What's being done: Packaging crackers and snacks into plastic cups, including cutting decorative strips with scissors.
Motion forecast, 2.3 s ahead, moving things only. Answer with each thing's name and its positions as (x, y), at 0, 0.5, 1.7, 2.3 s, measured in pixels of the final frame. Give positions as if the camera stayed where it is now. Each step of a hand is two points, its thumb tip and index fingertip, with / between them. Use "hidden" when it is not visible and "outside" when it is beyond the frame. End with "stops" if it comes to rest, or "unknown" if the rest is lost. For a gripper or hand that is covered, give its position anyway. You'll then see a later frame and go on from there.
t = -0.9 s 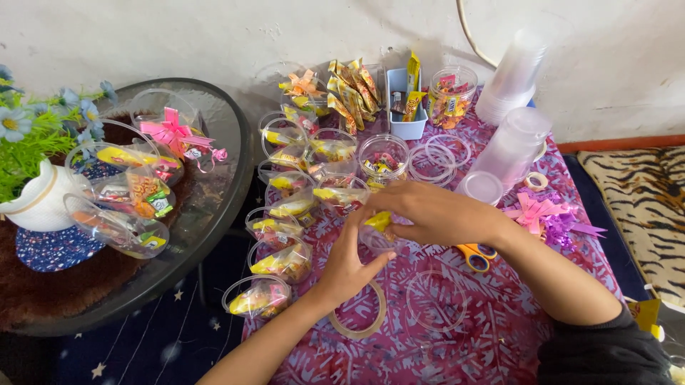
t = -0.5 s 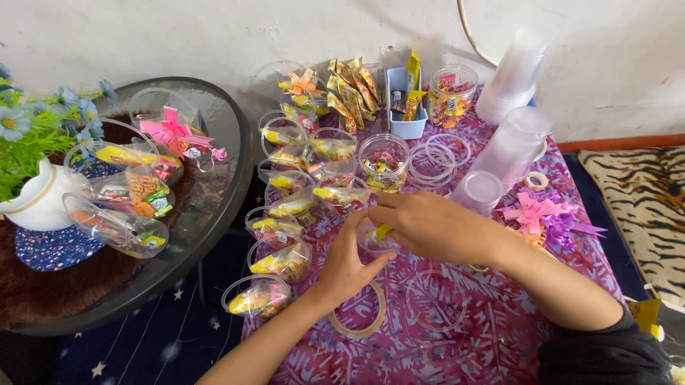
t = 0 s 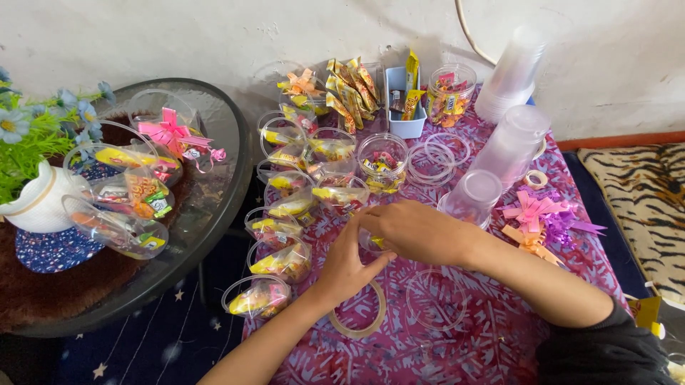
left hand: (397, 255)/(372, 209) (395, 255)/(371, 210) (390, 255)/(382, 228) (391, 256)/(384, 230)
right hand: (386, 240)/(368, 232) (384, 234)/(380, 233) (381, 227)/(383, 228) (383, 219)/(379, 217)

